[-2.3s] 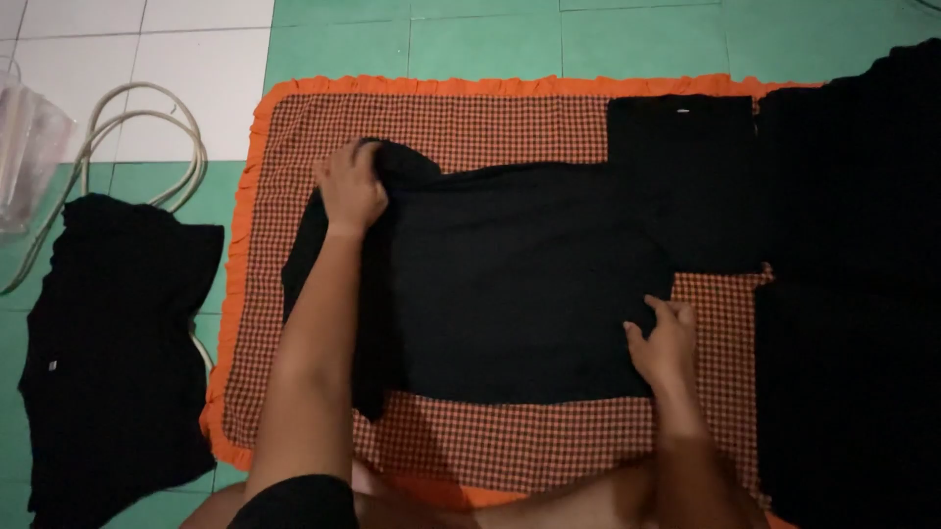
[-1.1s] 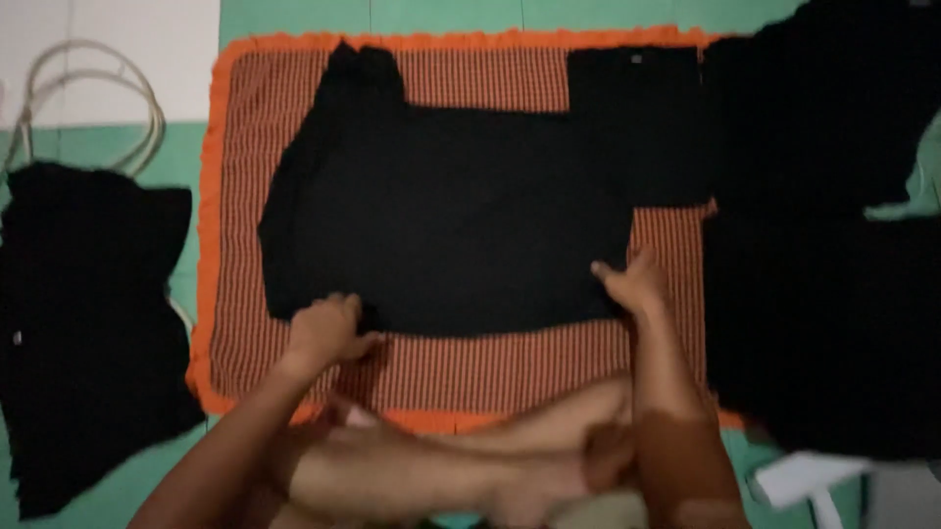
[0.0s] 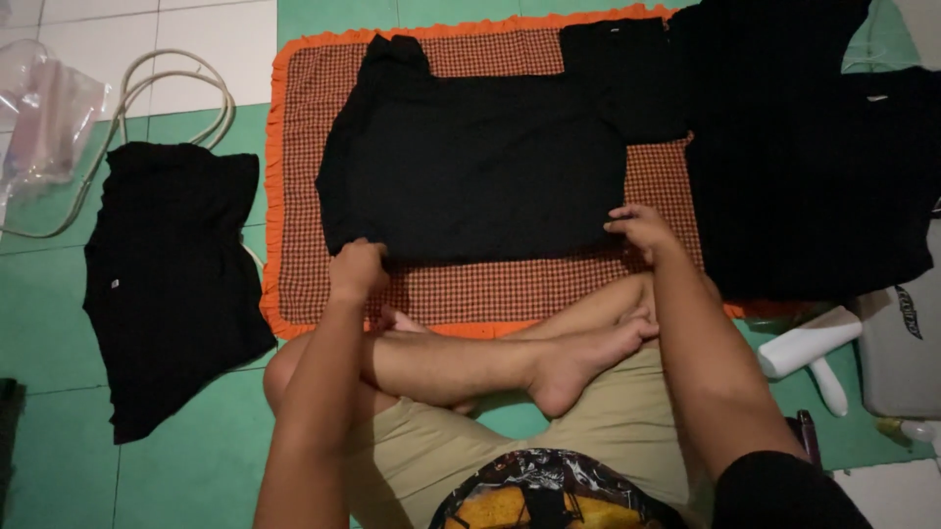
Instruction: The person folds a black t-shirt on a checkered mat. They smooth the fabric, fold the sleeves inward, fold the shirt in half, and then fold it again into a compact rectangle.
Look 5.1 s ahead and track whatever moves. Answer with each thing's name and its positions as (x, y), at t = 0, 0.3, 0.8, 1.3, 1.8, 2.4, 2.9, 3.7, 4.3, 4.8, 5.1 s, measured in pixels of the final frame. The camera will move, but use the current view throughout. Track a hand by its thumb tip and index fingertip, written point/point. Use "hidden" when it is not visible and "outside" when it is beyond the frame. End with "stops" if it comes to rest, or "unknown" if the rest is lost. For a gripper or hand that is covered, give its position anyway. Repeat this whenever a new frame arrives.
black t-shirt: (470, 169) (472, 172) (469, 171) (468, 176) (453, 168) (439, 164) (438, 163) (441, 168) (441, 164) (450, 169) (457, 171)
left hand: (377, 269)/(384, 262) (377, 271)/(385, 270) (373, 279)/(368, 282) (338, 219)/(317, 224) (330, 217)/(320, 222) (308, 216)/(303, 221) (306, 214)/(303, 221) (316, 222)/(316, 231) (313, 225)/(306, 227) (331, 273)/(320, 275) (322, 272)/(322, 275)
right hand: (608, 227)/(613, 213) (613, 228)/(635, 225) (604, 240)/(626, 236) (526, 205)/(536, 194) (351, 109)/(346, 99) (342, 97)/(328, 100) (325, 95)/(321, 97) (347, 255)/(351, 246) (323, 275)/(322, 271) (406, 265)/(403, 254) (381, 304)/(381, 283)

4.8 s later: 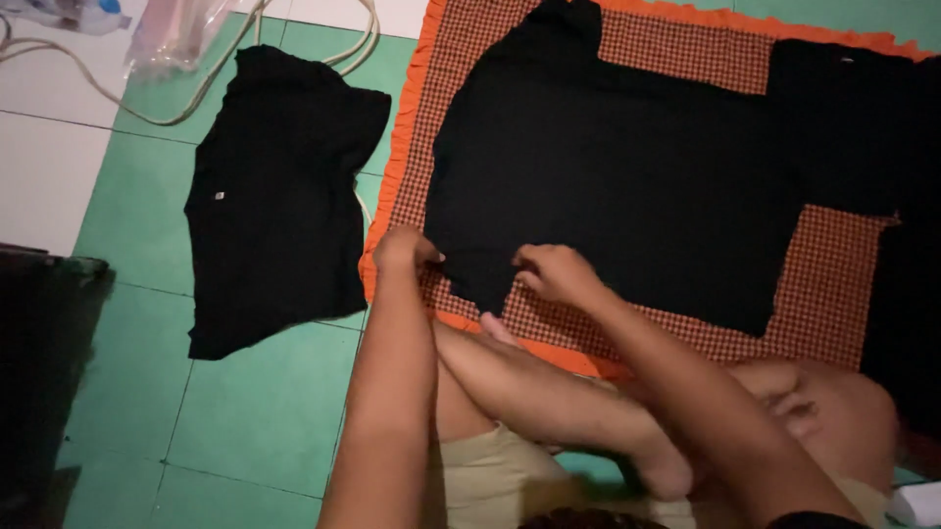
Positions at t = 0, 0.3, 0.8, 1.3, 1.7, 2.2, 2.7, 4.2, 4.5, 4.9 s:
black t-shirt: (606, 185) (613, 190) (602, 182) (601, 185) (605, 185) (605, 182) (610, 179) (625, 178) (663, 173) (637, 171)
left hand: (439, 260)/(424, 257) (432, 258)/(424, 256) (460, 287)/(439, 268) (451, 292)/(419, 260) (428, 280)/(417, 266) (413, 251)/(404, 247) (474, 211)/(441, 178) (561, 286)/(551, 266) (712, 188)/(718, 166) (789, 134)/(817, 112)
right hand: (519, 275)/(519, 261) (481, 308)/(484, 284) (488, 294)/(485, 285) (489, 289)/(488, 282) (497, 278)/(498, 261) (475, 313)/(455, 283) (517, 285)/(503, 257) (760, 261)/(783, 265) (814, 249)/(827, 241) (770, 226)/(795, 218)

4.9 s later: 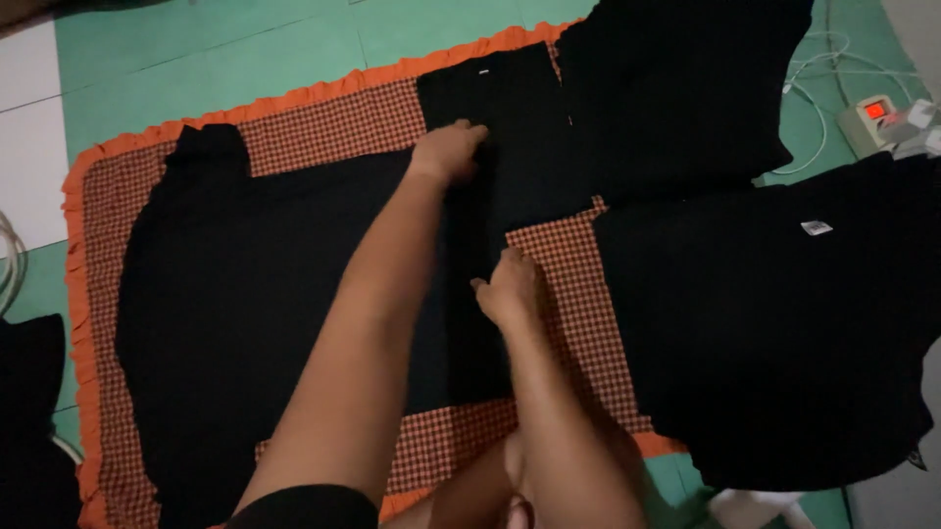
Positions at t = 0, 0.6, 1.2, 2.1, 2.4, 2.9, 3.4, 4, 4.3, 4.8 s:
black t-shirt: (316, 291) (321, 290) (319, 281) (319, 283) (322, 288) (308, 290) (309, 286) (307, 288) (298, 297) (291, 298)
left hand: (472, 169)/(488, 135) (409, 142)/(411, 141) (475, 112)/(488, 92) (420, 112)/(428, 104) (251, 184)/(261, 163) (220, 164)/(221, 160) (424, 153)/(424, 131) (435, 223)/(426, 206) (426, 419)/(416, 354) (413, 404)/(415, 392)
right hand: (476, 283)/(510, 254) (464, 261)/(484, 234) (498, 259)/(507, 280) (487, 273)/(508, 284) (488, 277)/(507, 284) (416, 280)/(433, 229) (419, 277)/(441, 227) (492, 246)/(507, 238) (487, 303)/(517, 308) (479, 348)/(498, 341)

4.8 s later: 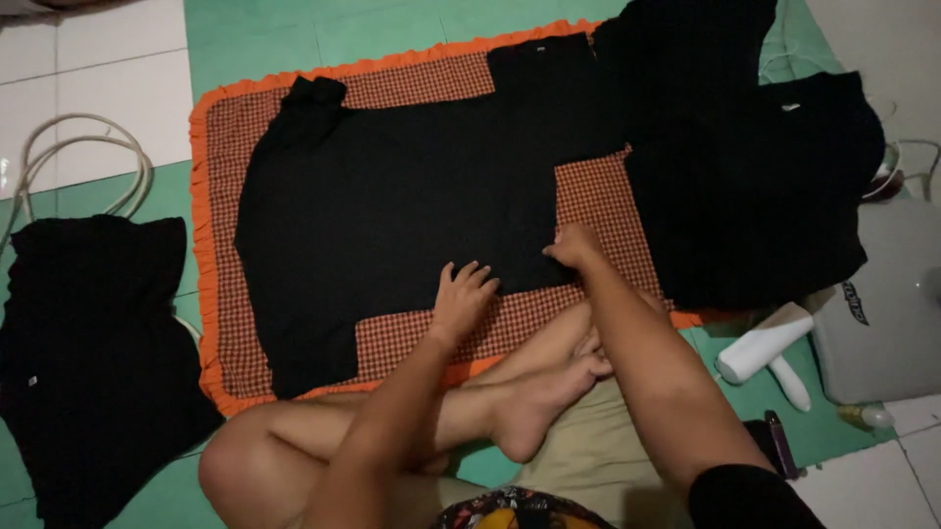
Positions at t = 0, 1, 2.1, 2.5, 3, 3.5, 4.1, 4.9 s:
left hand: (495, 292)/(496, 283) (485, 306)/(488, 296) (314, 276)/(254, 267) (350, 220)/(317, 190) (391, 161)/(363, 125) (395, 160)/(365, 120) (387, 162)/(365, 129) (469, 280)/(454, 233)
right hand: (545, 252)/(558, 249) (558, 280)/(567, 256) (502, 245)/(527, 199) (528, 164)/(534, 135) (530, 96)/(532, 92) (524, 83)/(537, 68) (488, 149)/(498, 97) (516, 256)/(531, 236)

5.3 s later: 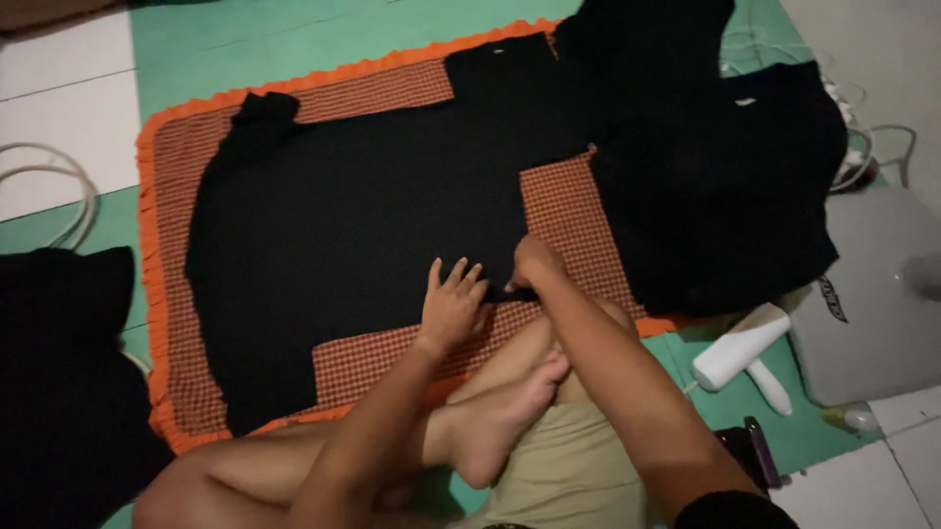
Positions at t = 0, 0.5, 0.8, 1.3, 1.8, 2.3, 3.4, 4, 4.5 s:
black t-shirt: (360, 226) (369, 218) (376, 216) (373, 214) (376, 212) (374, 213) (360, 218) stops
left hand: (488, 306)/(487, 281) (511, 294)/(510, 282) (511, 281)/(505, 285) (516, 298)/(506, 277) (498, 284)/(496, 278) (499, 288)/(499, 280) (296, 356)/(283, 333) (279, 313)/(268, 322) (252, 295)/(209, 282)
right hand: (506, 285)/(529, 256) (528, 275)/(536, 249) (526, 265)/(534, 247) (519, 266)/(515, 271) (505, 273)/(531, 254) (527, 283)/(528, 275) (523, 294)/(527, 280) (521, 303)/(530, 292) (505, 288)/(508, 265)

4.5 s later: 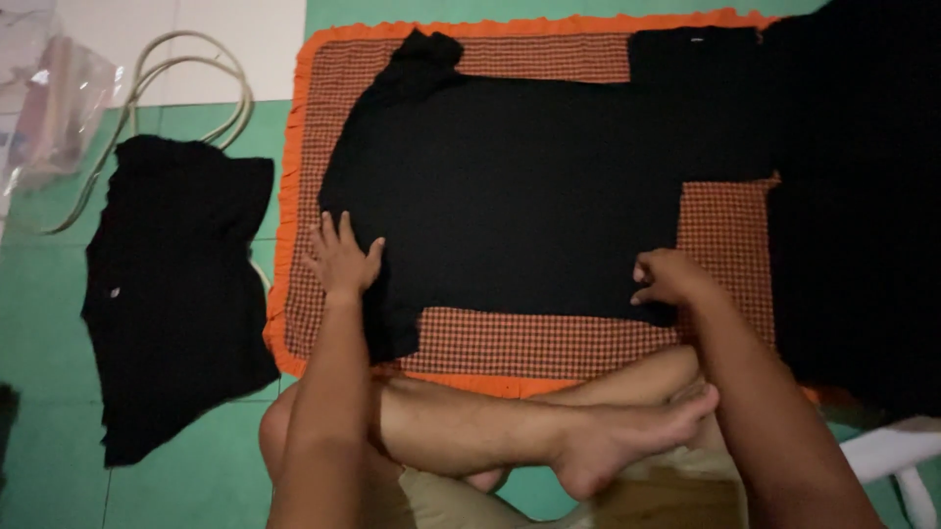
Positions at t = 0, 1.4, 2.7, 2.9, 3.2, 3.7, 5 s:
left hand: (381, 241)/(343, 217) (418, 297)/(422, 287) (366, 263)/(325, 240) (368, 258)/(326, 244) (353, 249)/(336, 244) (337, 233)/(316, 228) (330, 227)/(321, 232)
right hand: (633, 304)/(641, 281) (643, 326)/(637, 300) (650, 323)/(634, 296) (649, 337)/(635, 306) (607, 279)/(615, 269) (414, 145)/(407, 122) (366, 123)/(361, 109)

